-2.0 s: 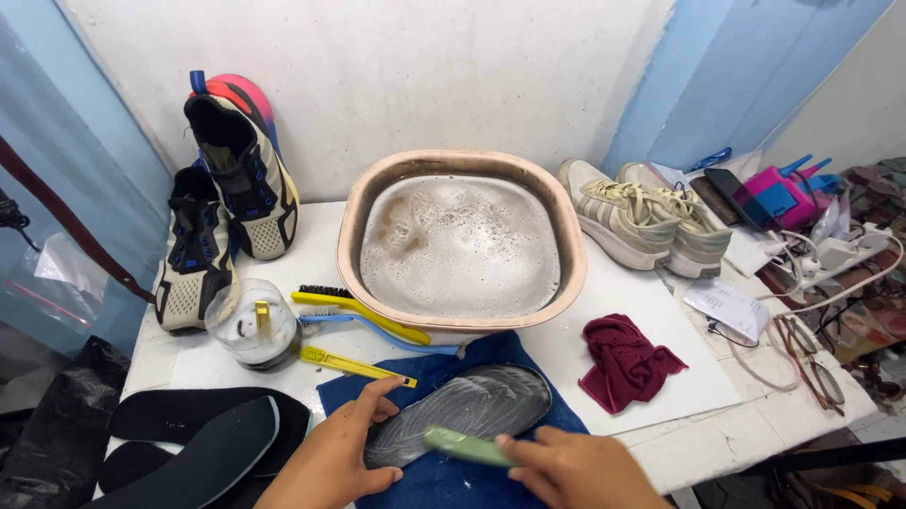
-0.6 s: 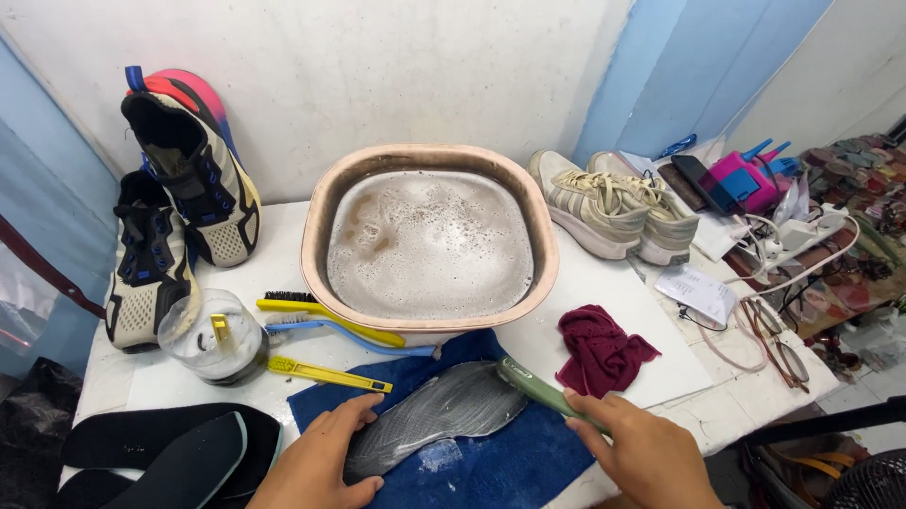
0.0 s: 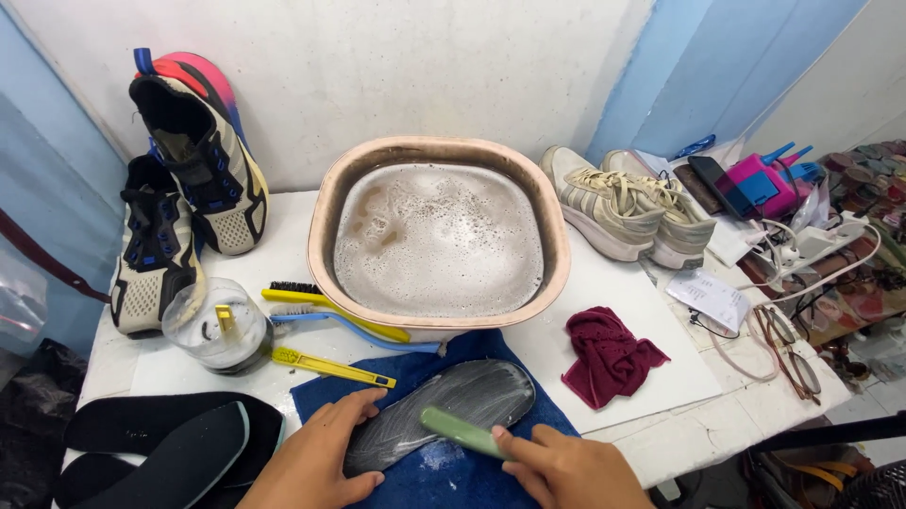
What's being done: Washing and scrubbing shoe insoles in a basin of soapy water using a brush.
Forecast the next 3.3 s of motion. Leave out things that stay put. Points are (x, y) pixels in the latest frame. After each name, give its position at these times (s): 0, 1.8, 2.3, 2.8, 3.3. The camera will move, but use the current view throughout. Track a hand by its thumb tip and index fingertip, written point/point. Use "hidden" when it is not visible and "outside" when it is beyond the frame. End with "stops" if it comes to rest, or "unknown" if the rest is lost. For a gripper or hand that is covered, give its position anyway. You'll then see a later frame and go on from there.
black shoe insole: (436, 413) (429, 419) (418, 418) (426, 413) (420, 410)
green scrub brush: (467, 434) (545, 391) (197, 282) (235, 294) (235, 294)
left hand: (381, 484)/(386, 393) (376, 486)/(390, 390) (362, 482)/(381, 392) (379, 468)/(386, 379) (363, 465)/(319, 356)
right hand: (516, 463)/(504, 426) (575, 421)/(558, 390) (274, 255)/(240, 256) (366, 271)/(335, 252) (538, 406)/(514, 379)

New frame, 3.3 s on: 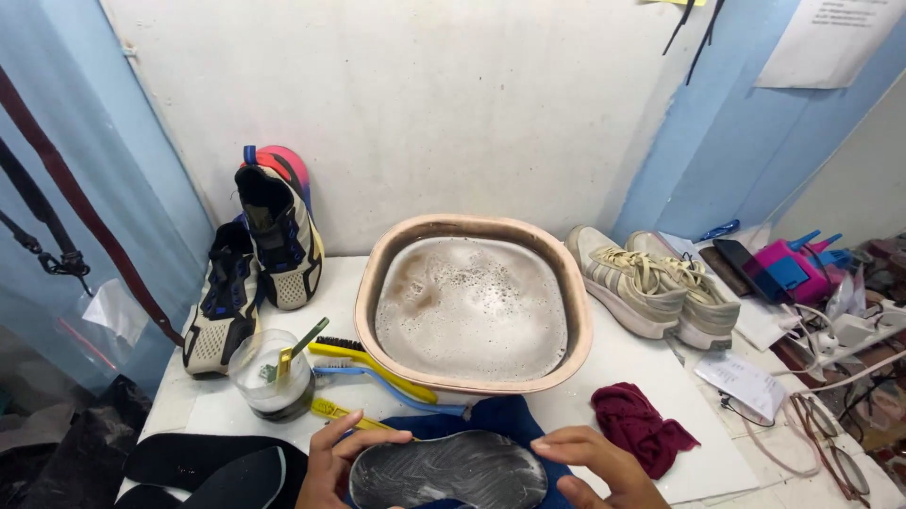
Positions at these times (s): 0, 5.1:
black shoe insole: (447, 471) (439, 449)
left hand: outside/(359, 410) (355, 478)/(367, 430)
right hand: (560, 479)/(538, 449) (420, 351)/(412, 357)

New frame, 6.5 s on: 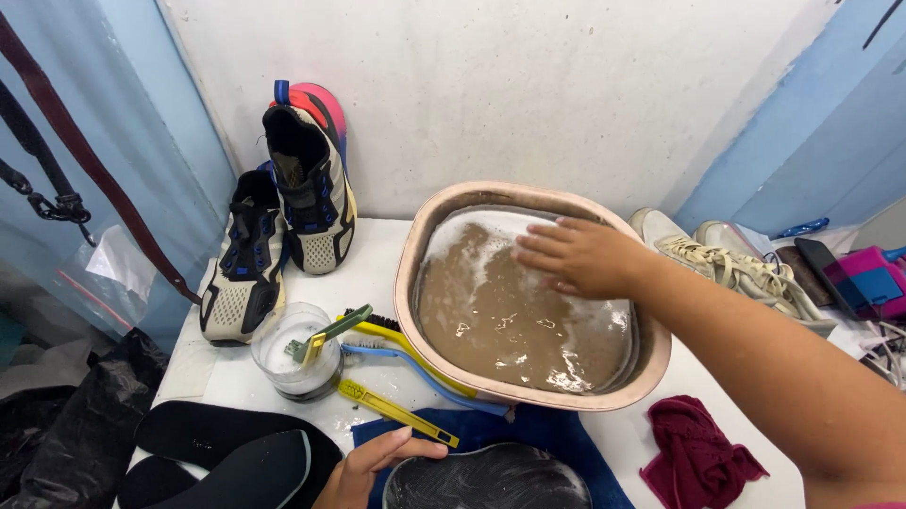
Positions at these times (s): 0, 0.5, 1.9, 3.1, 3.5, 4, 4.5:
black shoe insole: (486, 482) (490, 502) (509, 258) (549, 216) (550, 224) (557, 213) (559, 209)
left hand: outside/(405, 428) outside/(408, 426) (415, 130)/(551, 103) (533, 97)/(602, 124) (544, 109)/(600, 139) (547, 97)/(615, 117) (536, 106)/(602, 116)
right hand: (544, 287)/(512, 255) (561, 337)/(556, 356) (558, 315)/(566, 319) (555, 338)/(566, 349) (603, 126)/(580, 169) (593, 232)/(589, 260) (570, 237)/(575, 275)

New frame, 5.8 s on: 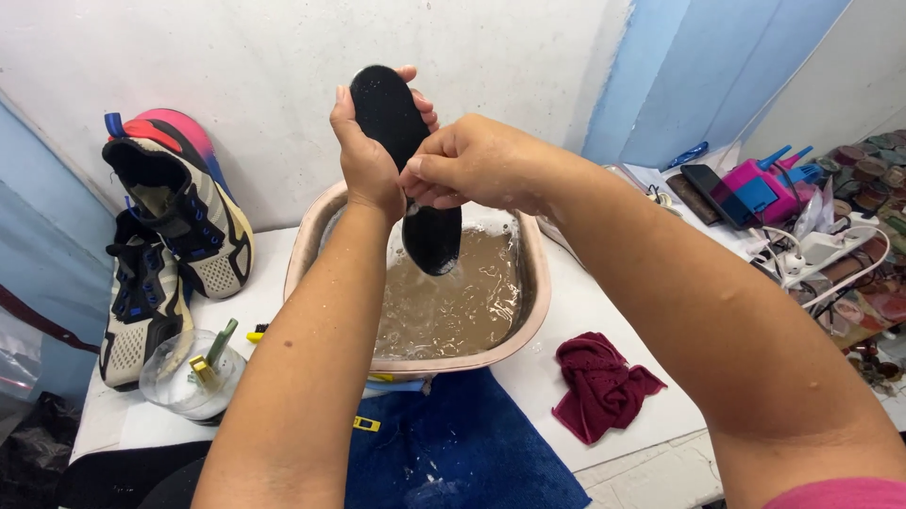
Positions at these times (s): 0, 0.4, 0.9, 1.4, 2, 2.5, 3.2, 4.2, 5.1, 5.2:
black shoe insole: (403, 158) (417, 175) (429, 176) (418, 179) (446, 170) (451, 151) (458, 153) (439, 160) (452, 175) (451, 174)
left hand: (341, 87)/(413, 79) (347, 87)/(424, 76) (380, 80)/(448, 116) (362, 68)/(440, 101) (428, 126)/(469, 102) (443, 152)/(485, 181) (456, 159)/(473, 213) (420, 155)/(468, 154) (430, 162)/(487, 197) (427, 160)/(484, 193)
right hand: (414, 166)/(400, 190) (443, 308)/(470, 320) (443, 61)/(445, 106) (473, 232)/(470, 241) (459, 251)/(453, 237) (451, 239)/(456, 233) (450, 260)/(453, 267) (446, 100)/(439, 124) (429, 35)/(432, 86) (425, 24)/(430, 71)

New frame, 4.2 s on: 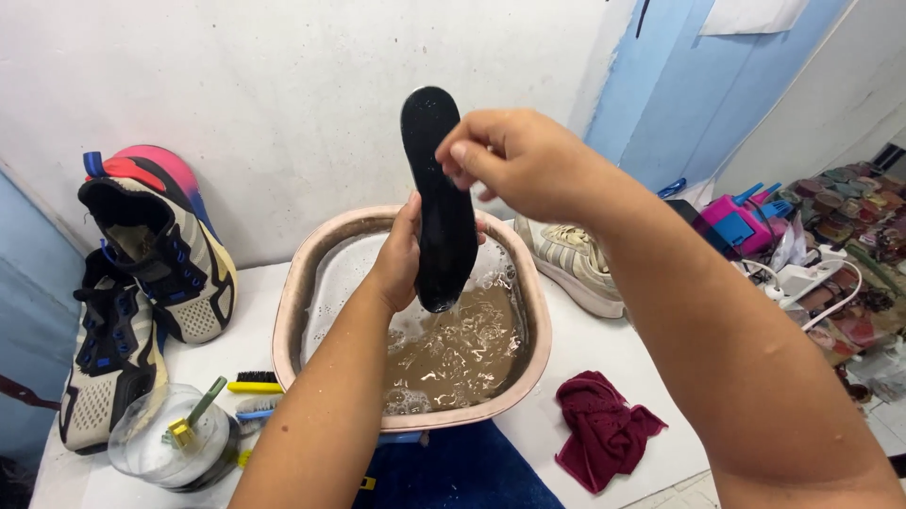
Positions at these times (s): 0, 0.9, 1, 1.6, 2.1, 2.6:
black shoe insole: (442, 201) (455, 216) (454, 215) (445, 212) (433, 209) (425, 208)
left hand: (422, 195)/(470, 195) (433, 203)/(489, 237) (431, 201)/(487, 233) (419, 203)/(476, 225) (409, 194)/(468, 186) (402, 194)/(462, 195)
right hand: (457, 147)/(448, 169) (443, 84)/(443, 133) (441, 75)/(442, 119) (507, 357)/(488, 356) (528, 363)/(510, 362) (529, 364)/(512, 361)

